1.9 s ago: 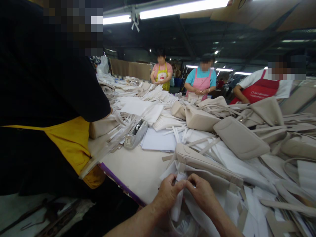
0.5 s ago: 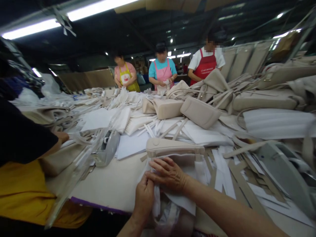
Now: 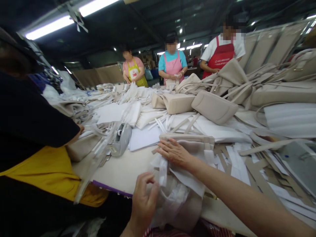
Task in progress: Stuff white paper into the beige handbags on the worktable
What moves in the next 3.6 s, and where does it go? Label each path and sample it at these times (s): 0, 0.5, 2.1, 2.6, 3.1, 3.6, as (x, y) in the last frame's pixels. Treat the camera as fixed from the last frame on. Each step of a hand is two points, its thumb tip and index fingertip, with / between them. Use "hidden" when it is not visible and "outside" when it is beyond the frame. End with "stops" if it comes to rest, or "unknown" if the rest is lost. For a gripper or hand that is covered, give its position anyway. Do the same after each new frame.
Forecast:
white paper strip with beige band: hidden hidden (112, 188) (140, 186) (161, 185) (166, 199)
left hand: (156, 183)/(155, 176) (166, 225)/(165, 225) (96, 228)/(114, 210) unknown
right hand: (166, 152)/(159, 151) (191, 215)/(181, 204) unknown

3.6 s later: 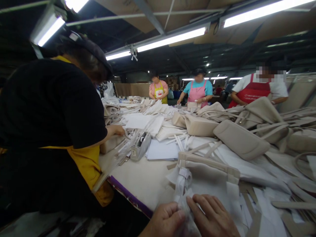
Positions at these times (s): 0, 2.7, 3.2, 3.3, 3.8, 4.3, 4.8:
white paper strip with beige band: (187, 214) (202, 215) (203, 213) (202, 204) (202, 203) (207, 203) (211, 198)
right hand: (199, 214)/(188, 200) (197, 213)/(194, 209) (203, 206)/(197, 205) (206, 206)/(198, 199) (204, 207)/(197, 194) (214, 208)/(204, 186) (216, 202)/(209, 189)

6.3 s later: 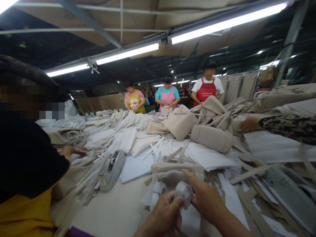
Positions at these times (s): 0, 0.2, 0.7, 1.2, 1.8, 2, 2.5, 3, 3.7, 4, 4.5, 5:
beige handbag with paper-wrapped straps: (177, 204) (176, 204) (176, 206) (178, 211) (178, 210) (178, 210) (177, 209) (178, 207) (181, 213) stops
white paper strip with beige band: (183, 194) (185, 191) (181, 192) (179, 201) (181, 201) (180, 196) (177, 194) (180, 197) (181, 200) (180, 200) (180, 202) (182, 197)
left hand: (184, 196)/(186, 204) (186, 199)/(188, 203) (182, 198)/(184, 202) (182, 201)/(182, 210) (185, 201)/(181, 206) (184, 197)/(180, 204) (180, 199)/(180, 207) (181, 203)/(182, 215) (182, 202)/(182, 211) (181, 199)/(181, 211) (181, 203)/(182, 213) (183, 200)/(183, 205)
right hand: (192, 197)/(182, 180) (189, 192)/(185, 190) (188, 191)/(183, 191) (188, 200)/(182, 197) (179, 198)/(181, 201) (186, 197)/(183, 192) (190, 209)/(187, 211) (185, 201)/(183, 206) (189, 202)/(188, 197) (192, 200)/(184, 186) (188, 199)/(180, 193) (184, 197)/(181, 199)

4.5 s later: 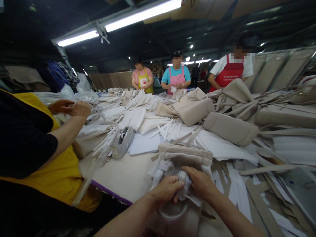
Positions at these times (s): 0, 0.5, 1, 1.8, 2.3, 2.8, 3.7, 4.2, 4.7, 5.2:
beige handbag with paper-wrapped straps: (182, 190) (183, 189) (182, 190) (181, 189) (181, 186) (177, 181) (175, 180) (174, 177) (175, 178) (172, 177)
left hand: (186, 182)/(185, 190) (188, 180)/(186, 185) (189, 180)/(188, 184) (189, 181)/(190, 187) (186, 181)/(190, 186) (193, 185)/(194, 191) (194, 183)/(195, 186) (190, 183)/(189, 188) (187, 182)/(187, 187) (187, 183)/(187, 186)
right hand: (191, 180)/(184, 174) (187, 177)/(184, 179) (188, 177)/(185, 176) (190, 205)/(186, 205) (208, 183)/(208, 181) (190, 189)/(192, 178) (191, 193)/(191, 179) unknown

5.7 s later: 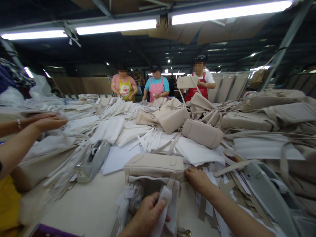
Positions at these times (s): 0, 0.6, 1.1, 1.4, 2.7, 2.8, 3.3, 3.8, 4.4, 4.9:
beige handbag with paper-wrapped straps: (152, 195) (153, 197) (154, 200) (154, 199) (153, 203) (153, 203) (152, 205) (150, 210) stops
white paper strip with beige band: hidden (190, 174) (183, 210) (174, 213) (174, 207) (173, 210) (177, 216) (165, 232) (160, 223) (159, 220)
left hand: (166, 201)/(168, 204) (167, 199)/(167, 203) (165, 202)/(166, 204) (165, 203)/(165, 195) (165, 207)/(164, 205) (165, 207)/(165, 205) (162, 210)/(163, 207) (159, 214)/(159, 214) (160, 213)/(161, 197) (160, 209)/(161, 196)
right hand: (190, 175)/(186, 175) (196, 176)/(192, 176) (192, 211)/(191, 218) (182, 206)/(180, 212) (171, 200)/(169, 191) (172, 205)/(171, 194) (187, 206)/(180, 199) (177, 226)/(168, 224) (166, 223)/(163, 216) (160, 216)/(160, 218)

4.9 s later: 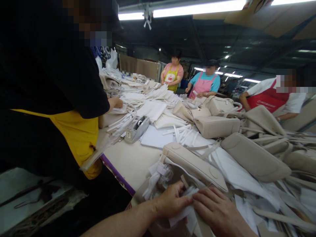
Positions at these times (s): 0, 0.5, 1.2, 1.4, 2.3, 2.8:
beige handbag with paper-wrapped straps: (182, 194) (181, 199) (180, 200) (181, 201) (186, 196) (189, 194)
white paper strip with beige band: (192, 209) (191, 192) (191, 193) (192, 192) (197, 202) (200, 205)
left hand: (193, 201)/(194, 191) (195, 204)/(195, 186) (194, 205)/(198, 193) (196, 205)/(196, 193) (200, 195)/(196, 197) (199, 193)/(195, 198)
right hand: (199, 208)/(194, 209) (199, 196)/(197, 194) (197, 195)/(191, 187) (198, 195)/(192, 193) (203, 200)/(195, 199) (209, 209)/(197, 196)

